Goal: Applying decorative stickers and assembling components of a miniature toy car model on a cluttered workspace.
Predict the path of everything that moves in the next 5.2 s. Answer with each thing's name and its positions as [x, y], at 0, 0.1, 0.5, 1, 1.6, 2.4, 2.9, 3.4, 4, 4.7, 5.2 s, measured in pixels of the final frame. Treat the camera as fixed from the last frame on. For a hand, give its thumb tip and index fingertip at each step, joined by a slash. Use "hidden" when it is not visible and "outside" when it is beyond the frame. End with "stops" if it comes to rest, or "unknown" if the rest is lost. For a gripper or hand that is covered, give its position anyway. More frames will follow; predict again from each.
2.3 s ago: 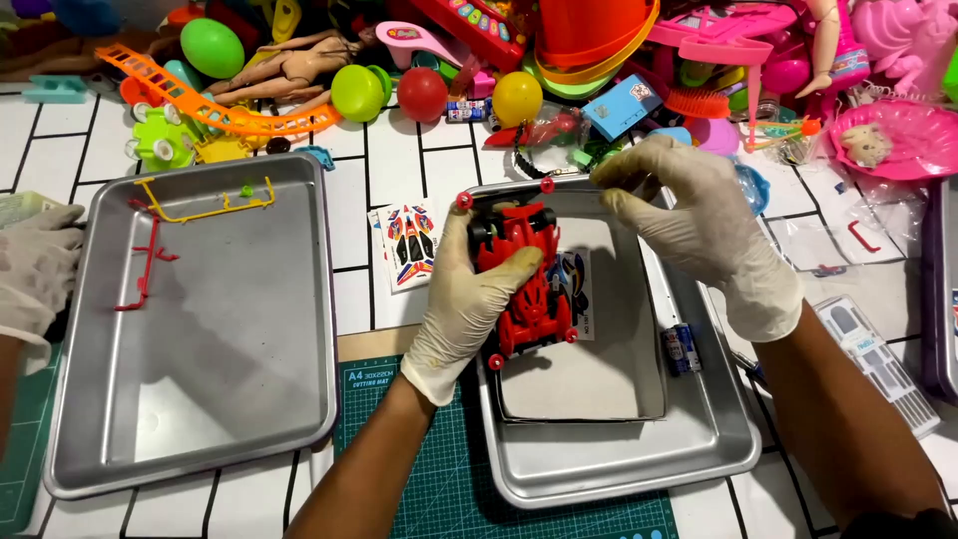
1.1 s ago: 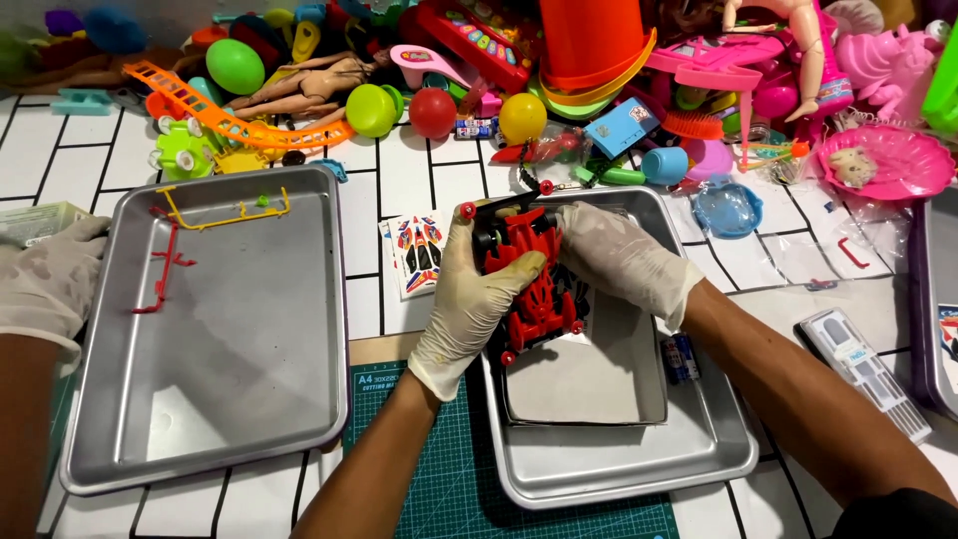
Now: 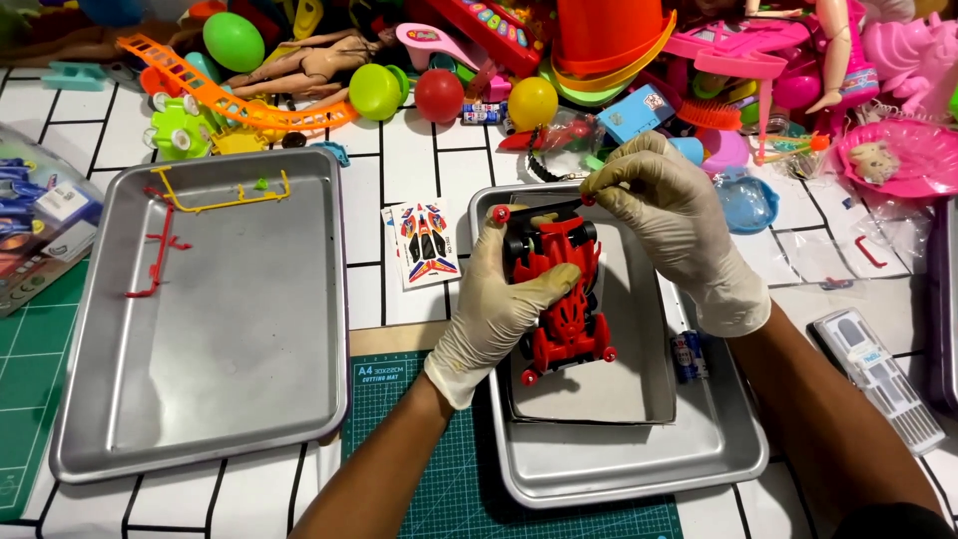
red and black toy car: [557, 295] [558, 296] [560, 294] [557, 292] [564, 285] [576, 285] [569, 293] [570, 296] [575, 297] stops
left hand: [576, 267]/[540, 208] [576, 268]/[540, 208] [589, 272]/[549, 207] [595, 269]/[555, 206] [585, 274]/[556, 219] [579, 263]/[581, 202] [579, 262]/[580, 199] [579, 264]/[573, 213] [567, 253]/[571, 229] [555, 244]/[569, 243] [551, 239]/[572, 248]
right hand: [589, 195]/[592, 186] [590, 193]/[593, 185] [586, 195]/[589, 182] [580, 200]/[583, 180] [608, 199]/[603, 182] [614, 193]/[620, 173] [604, 204]/[613, 183] [590, 203]/[598, 198] stops

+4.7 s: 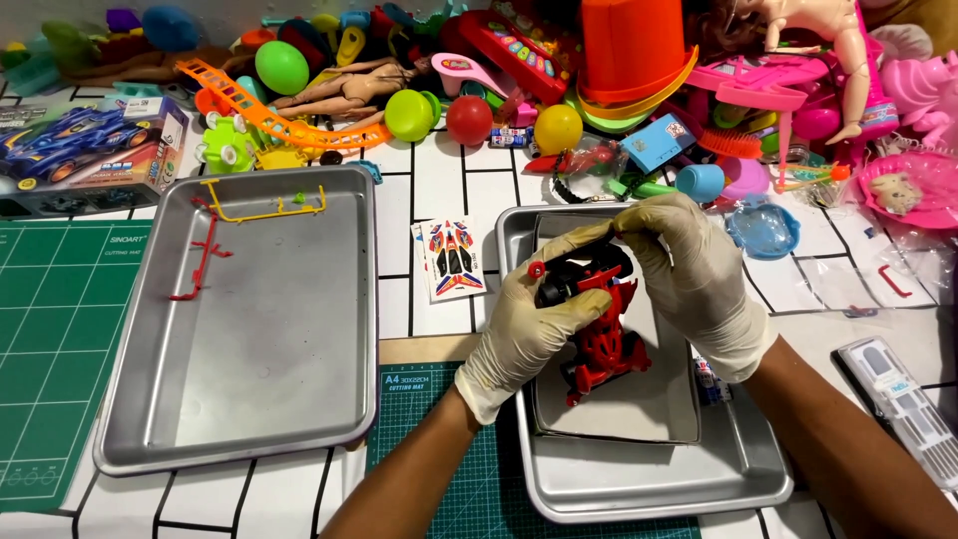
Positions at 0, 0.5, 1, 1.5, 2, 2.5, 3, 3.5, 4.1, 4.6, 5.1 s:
left hand: [573, 264]/[586, 265] [568, 260]/[588, 270] [560, 253]/[588, 259] [567, 262]/[585, 257] [578, 267]/[583, 246] [591, 275]/[585, 237] [606, 279]/[589, 226] [614, 289]/[592, 218] stops

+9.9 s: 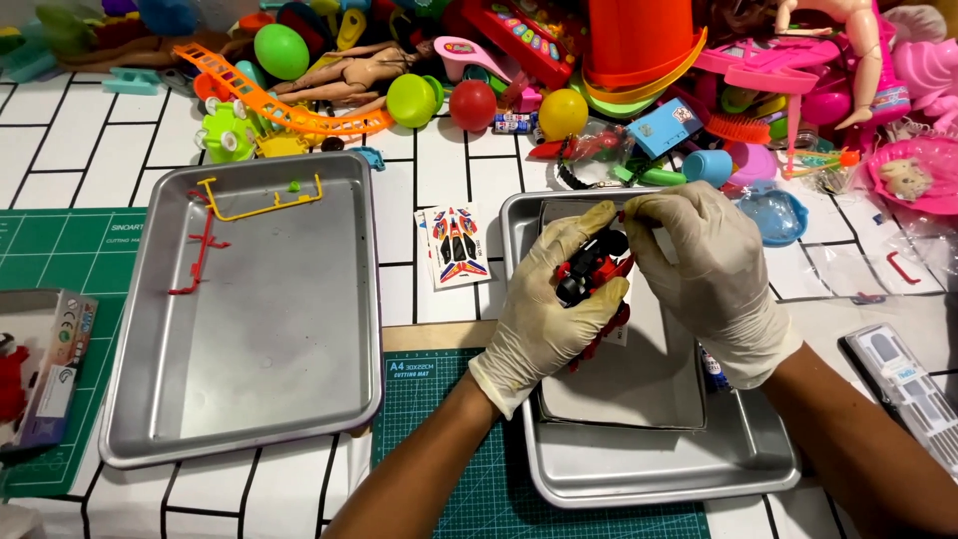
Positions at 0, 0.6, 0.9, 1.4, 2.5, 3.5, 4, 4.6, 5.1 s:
red and black toy car: [596, 289] [595, 287] [594, 287] [600, 286] [601, 289] [609, 280] [613, 282] stops
left hand: [623, 283]/[603, 207] [620, 273]/[606, 205] [618, 270]/[606, 209] [625, 282]/[612, 211] [627, 284]/[615, 215] [629, 282]/[617, 208] [629, 281]/[619, 216] stops
right hand: [625, 209]/[635, 212] [625, 212]/[635, 214] [628, 220]/[631, 209] [633, 208]/[642, 207] [639, 214]/[645, 205] [636, 226]/[637, 214] [641, 212]/[648, 216] [637, 224]/[648, 225] [649, 218]/[655, 220]

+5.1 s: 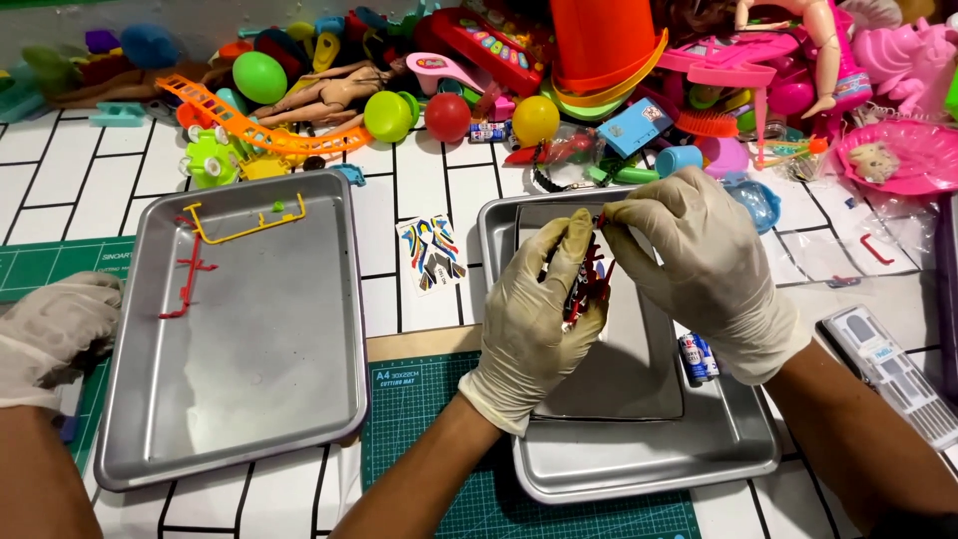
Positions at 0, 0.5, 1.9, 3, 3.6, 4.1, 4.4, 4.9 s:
red and black toy car: [585, 281] [594, 286] [591, 286] [594, 284] [567, 280] [561, 288] [572, 302] [561, 307]
left hand: [600, 277]/[584, 218] [601, 277]/[597, 224] [602, 288]/[597, 228] [601, 292]/[601, 232] [561, 268]/[521, 216] [543, 264]/[526, 233] [575, 277]/[559, 243] [565, 277]/[538, 238]
right hand: [612, 215]/[616, 216] [619, 218]/[622, 229] [599, 225]/[603, 223] [606, 233]/[600, 228] [617, 235]/[601, 197] [596, 297]/[588, 210] [594, 301]/[584, 246] outside

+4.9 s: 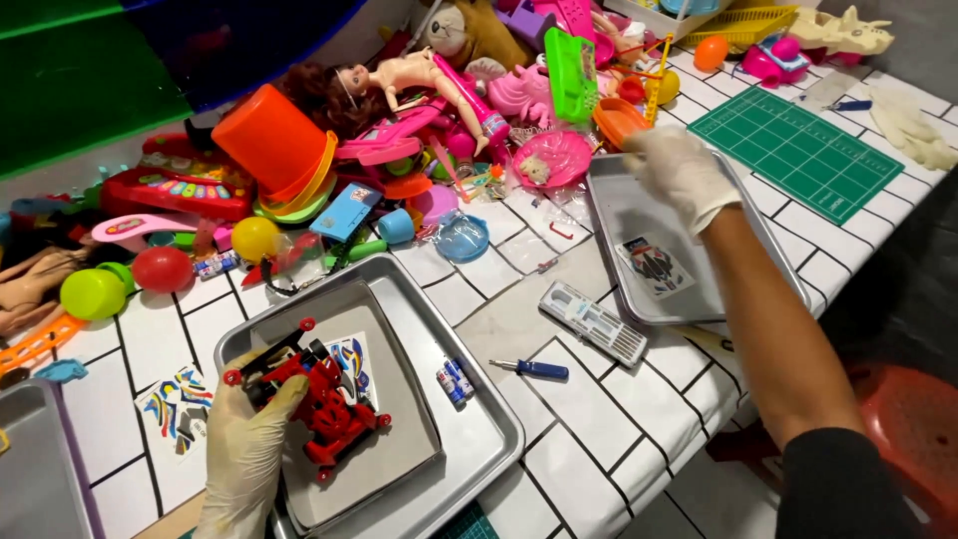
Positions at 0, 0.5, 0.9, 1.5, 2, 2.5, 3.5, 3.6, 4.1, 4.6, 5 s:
blue and white AA battery: [694, 190] [692, 187] [640, 213] [640, 213] [640, 213] [640, 213] [640, 213] [640, 213] [640, 213] hidden hidden
left hand: [301, 376]/[273, 349] [295, 378]/[270, 352] [299, 379]/[273, 352] [304, 380]/[278, 350] [310, 378]/[278, 341] [318, 372]/[290, 337] [328, 378]/[278, 333] [319, 379]/[279, 335] [318, 370]/[284, 331] stops
right hand: [620, 171]/[618, 156] [708, 192]/[700, 190] [705, 172]/[699, 172] [709, 194]/[709, 190] [727, 170]/[720, 171] [567, 183]/[551, 166] [446, 284]/[438, 279] [449, 284]/[442, 281] [480, 241]/[464, 242] [511, 194]/[509, 188] [488, 222]/[492, 224]

